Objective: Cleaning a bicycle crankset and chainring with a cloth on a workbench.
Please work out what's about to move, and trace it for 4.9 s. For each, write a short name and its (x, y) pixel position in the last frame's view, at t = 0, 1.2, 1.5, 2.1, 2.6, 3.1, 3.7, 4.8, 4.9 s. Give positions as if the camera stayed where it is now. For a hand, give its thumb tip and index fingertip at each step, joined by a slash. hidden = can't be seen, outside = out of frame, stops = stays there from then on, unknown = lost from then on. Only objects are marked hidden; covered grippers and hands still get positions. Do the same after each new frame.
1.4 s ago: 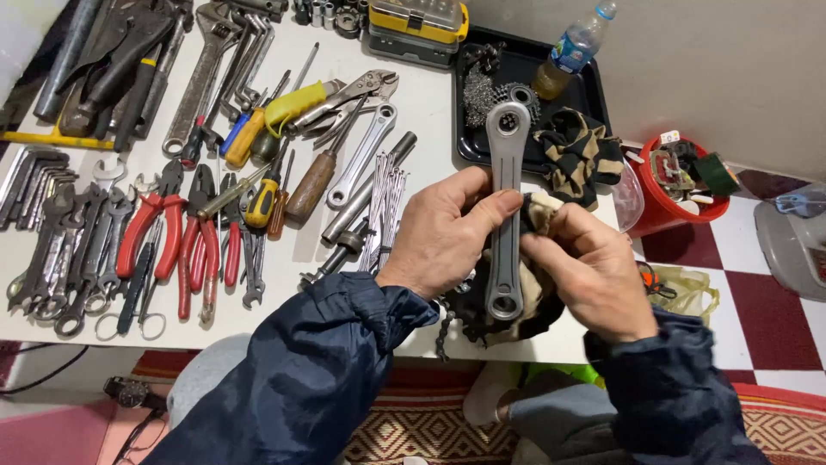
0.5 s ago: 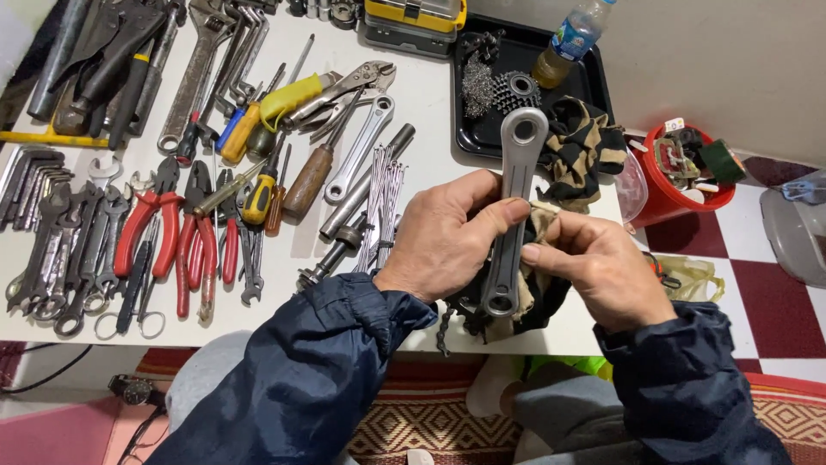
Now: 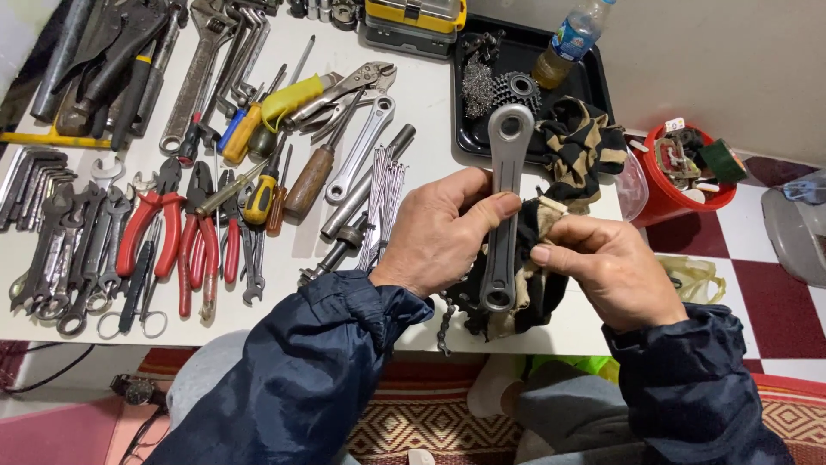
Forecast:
silver crank arm with chainring: (501, 252) (511, 258) (507, 272) (501, 233) (519, 171) (517, 165) (539, 181) (516, 180) (512, 178)
black and tan striped cloth: (534, 274) (552, 278) (549, 278) (602, 215) (539, 253) (562, 224) (579, 226) (545, 238) (540, 237)
left hand: (513, 194)/(506, 206) (517, 192)/(502, 212) (512, 223)/(450, 120) (481, 249)/(424, 259) (496, 223)/(489, 249) (508, 225)/(506, 253) (522, 246)/(517, 267) (506, 241)/(502, 265) (503, 238)/(498, 265)
right hand: (531, 247)/(542, 249) (543, 241)/(544, 246) (539, 246)/(548, 267) (692, 180)/(683, 172) (575, 216)/(578, 211) (577, 210)/(587, 203) (562, 201)/(569, 186) (558, 202)/(561, 217) (543, 210)/(546, 214)

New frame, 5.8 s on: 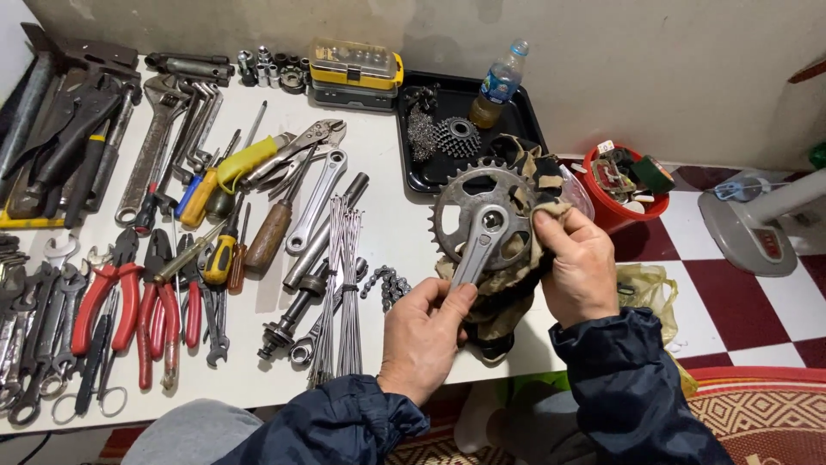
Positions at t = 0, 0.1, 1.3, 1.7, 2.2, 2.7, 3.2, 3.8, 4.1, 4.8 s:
silver crank arm with chainring: (485, 229) (481, 228) (498, 250) (455, 216) (456, 217) (485, 233) (502, 252) (511, 263) (485, 235) (504, 263)
black and tan striped cloth: (514, 278) (511, 277) (527, 284) (530, 279) (505, 306) (581, 214) (567, 206) (557, 206) (606, 221) (543, 233)
left hand: (470, 288)/(471, 303) (468, 287)/(468, 300) (478, 302)/(474, 312) (442, 270)/(445, 287) (442, 270)/(440, 269) (467, 281)/(463, 306) (479, 299)/(475, 310) (482, 308)/(475, 316) (476, 306)/(473, 294) (479, 322)/(479, 280)
right hand: (538, 216)/(533, 211) (533, 223)/(530, 206) (546, 215)/(545, 210) (586, 208)/(579, 212) (546, 314)/(536, 288) (584, 241)/(579, 196) (529, 214)/(548, 196) (540, 205)/(546, 194) (637, 200)/(647, 185) (527, 233)/(543, 222)

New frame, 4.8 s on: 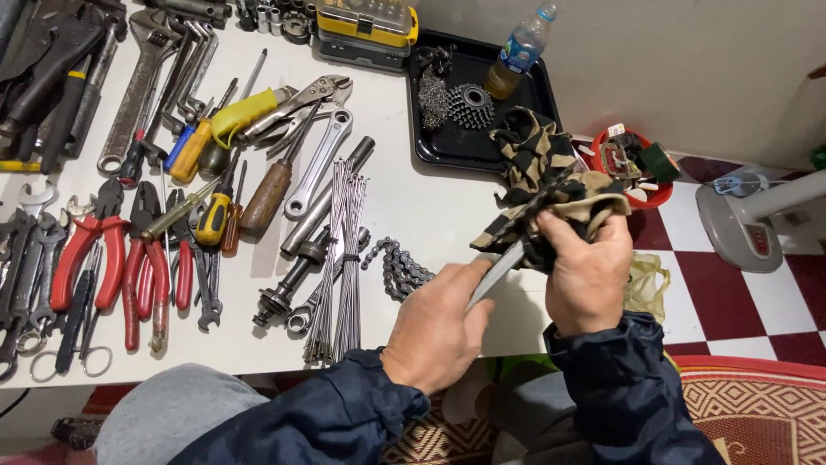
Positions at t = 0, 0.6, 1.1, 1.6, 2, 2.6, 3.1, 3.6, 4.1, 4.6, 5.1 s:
silver crank arm with chainring: (519, 242) (521, 228) (515, 223) (517, 217) (533, 223) (536, 225) (522, 216) (533, 207) (531, 187) (500, 167) (494, 183)
black and tan striped cloth: (563, 213) (569, 214) (556, 218) (556, 213) (549, 244) (548, 246) (550, 239) (557, 232) (497, 248) (525, 249) (500, 253)
left hand: (488, 300)/(491, 257) (491, 306)/(483, 297) (487, 301)/(477, 304) (487, 300)/(478, 299) (491, 307)/(481, 279) (491, 308)/(485, 279) (489, 301)/(478, 283) (506, 297)/(503, 302) (501, 291)/(493, 300) (492, 280)/(482, 275) (485, 276)/(464, 289)
right hand: (546, 212)/(563, 201) (558, 207)/(561, 202) (534, 217)/(545, 217) (528, 226)/(522, 225) (555, 229)/(542, 221) (572, 214)/(553, 220) (523, 227)/(526, 209) (549, 218)/(551, 216) (505, 225)/(512, 204) (506, 272)/(495, 253) (495, 278)/(470, 229)

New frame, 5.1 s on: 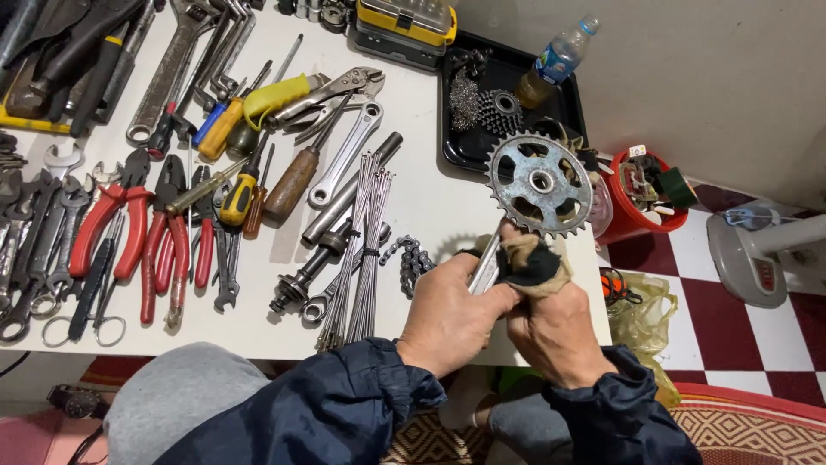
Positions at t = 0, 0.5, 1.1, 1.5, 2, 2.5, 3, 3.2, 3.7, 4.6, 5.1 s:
silver crank arm with chainring: (534, 192) (527, 180) (526, 186) (531, 197) (528, 195) (542, 194) (563, 211) (583, 235) (579, 253) (539, 278) (529, 289)
black and tan striped cloth: (532, 264) (551, 279) (551, 277) (530, 255) (500, 245) (504, 252) (517, 283) (518, 289) (520, 294) (519, 302) (512, 315)
left hand: (516, 285)/(492, 297) (507, 248)/(481, 289) (480, 232)/(496, 280) (495, 246)/(496, 308) (485, 256)/(479, 293) (491, 263)/(493, 295) (498, 298)/(501, 326) (512, 314)/(525, 330) (510, 286)/(515, 290) (501, 276)/(515, 269) (497, 298)/(510, 281)
right hand: (523, 288)/(504, 237) (546, 273)/(552, 295) (561, 273)/(577, 267) (501, 293)/(500, 273) (495, 293)/(501, 245) (518, 276)/(516, 266) (587, 277)/(596, 239) (632, 237)/(602, 216) (640, 233)/(620, 257) (539, 314)/(538, 261) (572, 281)/(573, 266)

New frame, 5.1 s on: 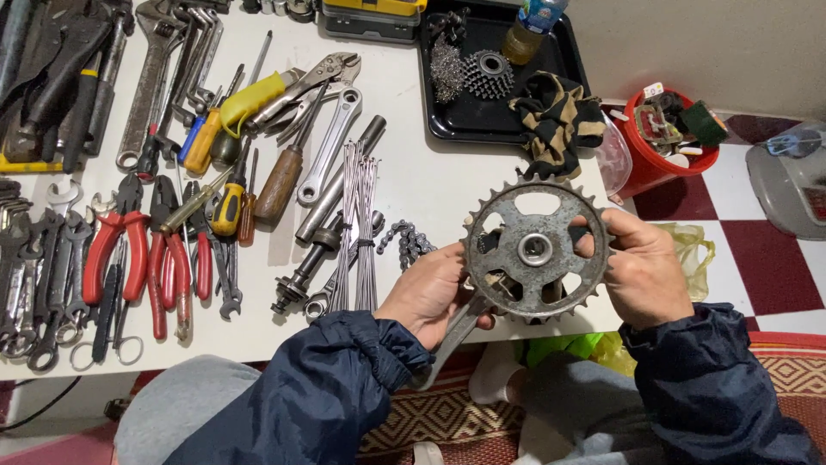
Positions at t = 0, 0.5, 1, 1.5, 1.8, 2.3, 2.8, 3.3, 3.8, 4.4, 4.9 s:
silver crank arm with chainring: (528, 258) (509, 237) (443, 186) (447, 170) (442, 161) (430, 160) (422, 147) (410, 147) (398, 139) (403, 135) (383, 122)
black and tan striped cloth: (516, 287) (561, 270) (561, 252) (548, 249) (497, 288) (469, 301) (470, 302) (473, 289) (462, 280) (495, 260) (493, 264)
left hand: (492, 272)/(505, 253) (473, 265)/(466, 231) (422, 233)/(435, 201) (437, 202)/(440, 174) (437, 200)/(437, 163) (424, 193)/(430, 160) (421, 185)/(433, 160) (410, 182)/(412, 145) (406, 184)/(422, 159) (423, 189)/(451, 172) (404, 183)/(428, 164)
right hand: (575, 243)/(575, 227) (589, 220)/(587, 201) (617, 221)/(616, 209) (552, 260)/(549, 231) (514, 303)/(497, 264) (482, 314)/(468, 287) (480, 317)/(467, 285) (472, 292)/(466, 268) (453, 292)/(464, 231) (485, 269)/(472, 228) (479, 261)/(482, 226)

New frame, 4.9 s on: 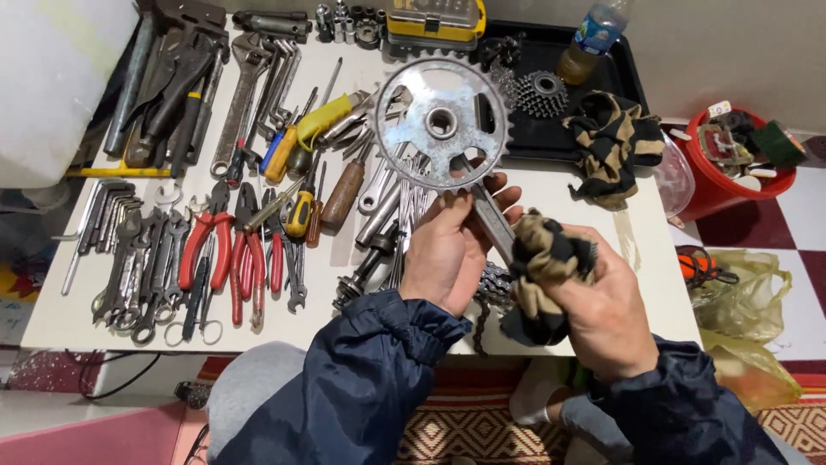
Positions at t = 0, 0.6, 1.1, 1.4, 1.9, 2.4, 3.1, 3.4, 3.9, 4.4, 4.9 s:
silver crank arm with chainring: (448, 137) (491, 143) (496, 170) (556, 171) (554, 180) (536, 185) (570, 202) (563, 209) (573, 202) (577, 200) (568, 205)
black and tan striped cloth: (547, 274) (575, 262) (634, 207) (541, 227) (599, 213) (607, 226) (605, 222) (597, 219) (594, 228) (594, 222) (614, 208)
left hand: (464, 193)/(487, 177) (523, 212)/(497, 164) (489, 207)/(497, 182) (524, 218)/(546, 232) (538, 241)/(540, 220) (529, 239)/(519, 222) (533, 279)/(534, 252) (529, 278)/(517, 287) (524, 286)/(517, 290) (532, 285)/(520, 289) (541, 275)/(532, 283)
right hand: (533, 270)/(537, 237) (555, 255)/(544, 233) (640, 200)/(630, 161) (551, 229)/(555, 189) (586, 214)/(599, 184) (637, 228)/(616, 203) (600, 197)/(624, 185) (602, 212)/(613, 181) (600, 198)/(608, 202) (614, 189)/(612, 195) (625, 169)/(613, 209)

